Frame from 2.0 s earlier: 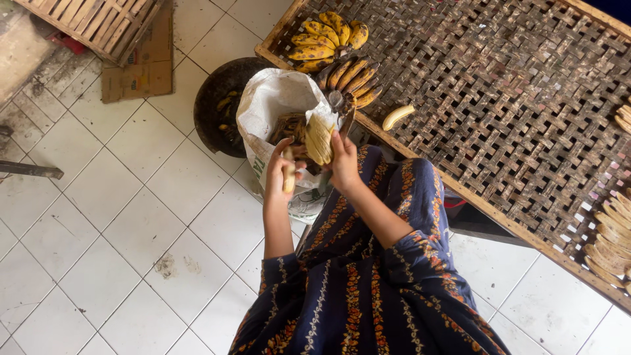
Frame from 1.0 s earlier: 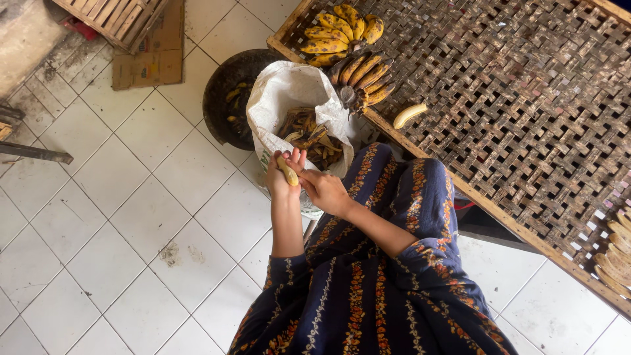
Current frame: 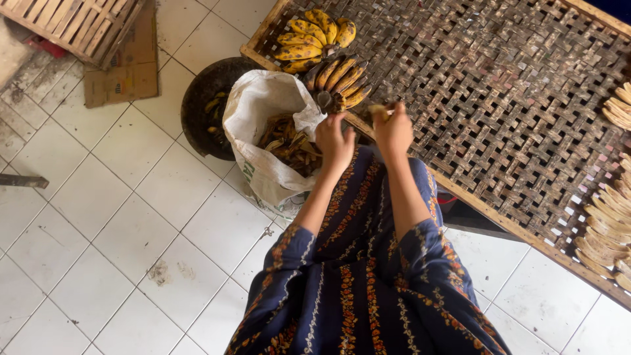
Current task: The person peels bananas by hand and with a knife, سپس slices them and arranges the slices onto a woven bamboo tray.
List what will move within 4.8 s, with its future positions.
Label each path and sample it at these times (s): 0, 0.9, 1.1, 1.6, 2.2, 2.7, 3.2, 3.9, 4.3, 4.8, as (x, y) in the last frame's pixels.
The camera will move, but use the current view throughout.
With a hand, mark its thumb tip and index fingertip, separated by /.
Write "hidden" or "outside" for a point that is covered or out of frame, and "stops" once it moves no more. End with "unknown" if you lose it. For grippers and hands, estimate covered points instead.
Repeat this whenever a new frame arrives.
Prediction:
knife with teal handle: (355, 163) (392, 149) (372, 144) (314, 132) (292, 148) (313, 141) (331, 130) (272, 189) (295, 184) (320, 179)
small peeled banana: (380, 112) (404, 118) stops
small ripe banana: hidden (365, 107) (361, 107) (311, 145) (251, 161) (288, 160) (288, 176) (257, 180) (260, 182) (275, 182)
left hand: (352, 126)/(342, 113) (363, 96)/(369, 103) (359, 110)/(359, 105) (307, 147)/(307, 132) (230, 155)/(243, 147) (291, 159)/(283, 139) (296, 161)/(297, 144) (240, 167)/(248, 164) (249, 169)/(256, 167) (264, 159)/(272, 152)
right hand: (381, 113)/(387, 111) (392, 95)/(386, 98) (365, 109)/(368, 94) (318, 136)/(323, 129) (288, 157)/(292, 137) (303, 147)/(301, 153) (317, 139)/(309, 146) (275, 197)/(264, 181) (278, 193)/(267, 177) (288, 175)/(276, 163)

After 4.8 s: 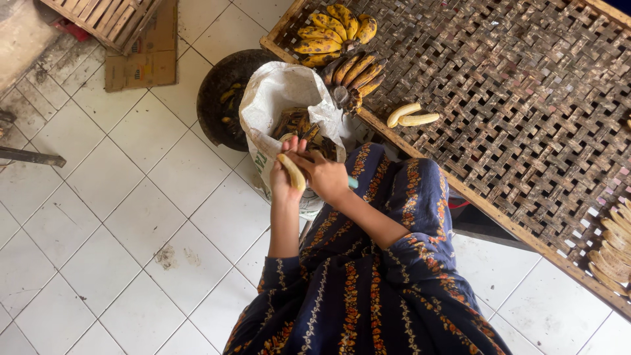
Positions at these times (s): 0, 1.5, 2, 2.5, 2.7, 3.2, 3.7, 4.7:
knife with teal handle: (333, 173) hidden (409, 101) (405, 93) (386, 100) (337, 118) (316, 135) (353, 123)
small ripe banana: (292, 172) (429, 126) (425, 130) stops
small brown-skinned banana: hidden hidden hidden (343, 77) (358, 88) (322, 110) (282, 135) (308, 145)
left hand: (277, 150)/(287, 143) (340, 119)/(333, 100) (379, 90)/(370, 74) (339, 64)/(355, 63) (361, 93)/(360, 81) (325, 133)/(330, 118) (269, 130)/(274, 119) (318, 141)/(303, 117)
right hand: (302, 167)/(291, 153) (398, 114)/(405, 105) (407, 104)/(412, 98) (404, 90)/(405, 84) (380, 102)/(383, 83) (339, 123)/(344, 120) (312, 143)/(317, 124) (341, 131)/(335, 140)

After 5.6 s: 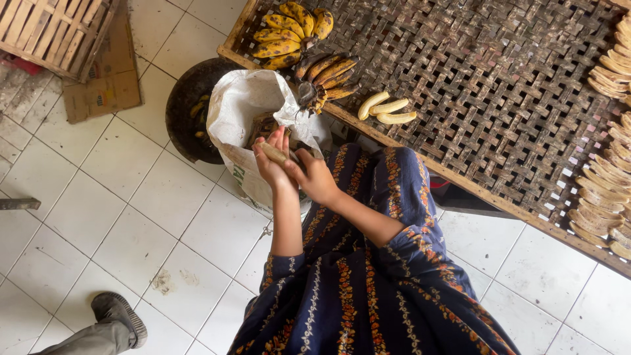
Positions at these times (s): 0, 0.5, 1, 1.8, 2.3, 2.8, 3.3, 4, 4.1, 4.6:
small brown-skinned banana: (275, 154) (264, 167) (282, 172) (456, 205) (516, 229) (525, 239) (528, 244) (510, 216) (539, 214) (519, 146)
left hand: (255, 147)/(267, 138) (238, 151)/(247, 145) (250, 159)/(261, 147) (441, 150)/(444, 134) (489, 182)/(505, 182) (487, 192)/(500, 200) (490, 198)/(505, 206) (497, 196)/(504, 190) (497, 191)/(501, 181) (503, 143)/(514, 133)
right hand: (289, 165)/(297, 162) (298, 159)/(306, 155) (286, 189)/(284, 163) (463, 233)/(456, 200) (491, 268)/(500, 243) (480, 257)/(497, 234) (491, 253)/(517, 227) (531, 217)/(566, 199) (516, 221)/(545, 200) (564, 144)/(556, 146)

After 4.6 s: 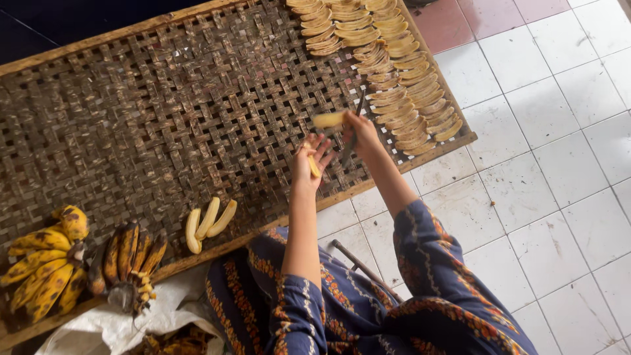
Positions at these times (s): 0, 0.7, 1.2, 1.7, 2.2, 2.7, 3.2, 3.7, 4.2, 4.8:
knife with teal handle: (354, 129) (357, 100) (339, 160) (368, 103) (356, 145) (355, 205) (348, 201) (368, 148) (383, 106) (371, 127)
curved peeled banana: (192, 231) (192, 231) (192, 231) (192, 231) (213, 211) (238, 189) (266, 163) (290, 170) (280, 169) (283, 168)
small peeled banana: (208, 218) (208, 218) (208, 218) (208, 218) (208, 218) (239, 193) (275, 163) (297, 165) (287, 165) (289, 164)
small ripe banana: (223, 219) (223, 219) (223, 219) (223, 219) (223, 219) (231, 211) (291, 173) (314, 169) (304, 173) (309, 174)
small brown-skinned banana: (313, 164) (289, 153) (301, 137) (349, 63) (338, 61) stops
long banana slice: (329, 119) (348, 58) (343, 67) stops
left hand: (313, 152)/(312, 138) (294, 153)/(298, 149) (310, 156)/(289, 137) (294, 154)/(288, 147) (241, 207)/(207, 192) (234, 225)/(218, 216) (295, 170)/(290, 157) (314, 172)/(306, 168) (302, 169)/(299, 166) (306, 169)/(297, 166)
right hand: (349, 113)/(347, 118) (361, 58)/(361, 57) (317, 134)/(317, 139) (367, 67)/(371, 69) (349, 137)/(348, 128) (346, 200)/(345, 190) (336, 188)/(331, 180) (321, 178)/(323, 174) (354, 79)/(355, 77) (343, 108)/(342, 112)

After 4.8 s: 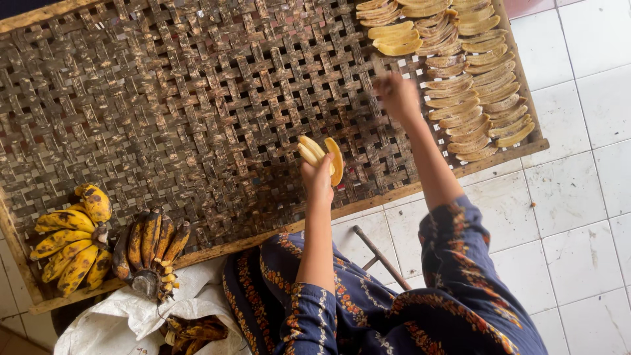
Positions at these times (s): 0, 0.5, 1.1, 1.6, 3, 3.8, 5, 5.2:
knife with teal handle: (411, 107) (396, 129) (401, 125) hidden (374, 151) hidden hidden (390, 168)
curved peeled banana: (308, 155) (310, 147) (318, 148) (316, 153) (329, 161) (338, 155) (354, 161) (364, 140)
small peeled banana: (314, 148) (319, 145) (329, 148) (324, 145) hidden hidden hidden hidden
small ripe banana: (335, 161) (367, 107) (403, 59) (403, 59) hidden hidden hidden hidden
left hand: (331, 152)/(320, 146) (326, 146)/(323, 142) (331, 150)/(331, 144) (332, 149)/(328, 145) (333, 146)/(332, 142) (331, 146)/(334, 139) (349, 155)/(348, 144) (350, 153)/(345, 143)
right hand: (381, 80)/(379, 85) (385, 90)/(380, 98) (387, 83)/(381, 83) (336, 160)/(336, 143) (353, 144)/(351, 144) (356, 139)/(353, 134) (357, 150)/(357, 150) (378, 133)/(370, 133)

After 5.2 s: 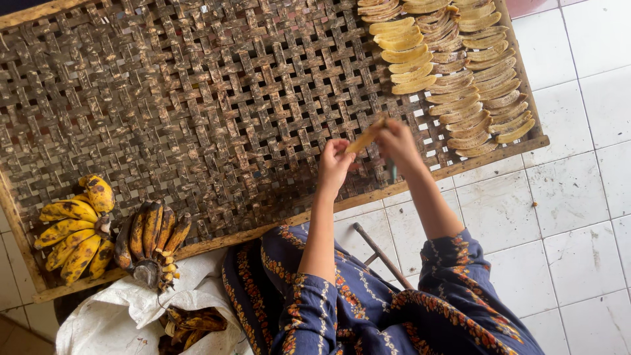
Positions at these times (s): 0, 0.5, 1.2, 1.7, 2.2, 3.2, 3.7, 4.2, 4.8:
knife with teal handle: (391, 168) (415, 139) (369, 190) (267, 241) (145, 301) (168, 289) (178, 284) (163, 334) (157, 294)
dark overripe banana bunch: (152, 240) (152, 240) (114, 229) (117, 235) stops
curved peeled banana: (364, 138) (394, 101) (394, 101) (394, 101) (394, 101) hidden hidden hidden hidden
small dark-skinned banana: hidden hidden hidden (154, 209) (154, 320) (170, 316) (165, 317) (170, 319) (174, 340)
left hand: (352, 152)/(347, 143) (325, 142)/(320, 134) (183, 202)/(161, 203) (140, 203)/(146, 197) (160, 312)/(139, 315) (149, 320)/(158, 304) (165, 322)/(146, 309) (134, 337)/(131, 319) (134, 344)/(146, 320)
right hand: (379, 133)/(372, 132) (429, 100)/(450, 90) (356, 186)/(354, 175) (309, 195)/(296, 169) (157, 305)/(148, 283) (169, 323)/(171, 308) (167, 286)/(168, 292) (173, 337)/(169, 323) (150, 310)/(154, 305)

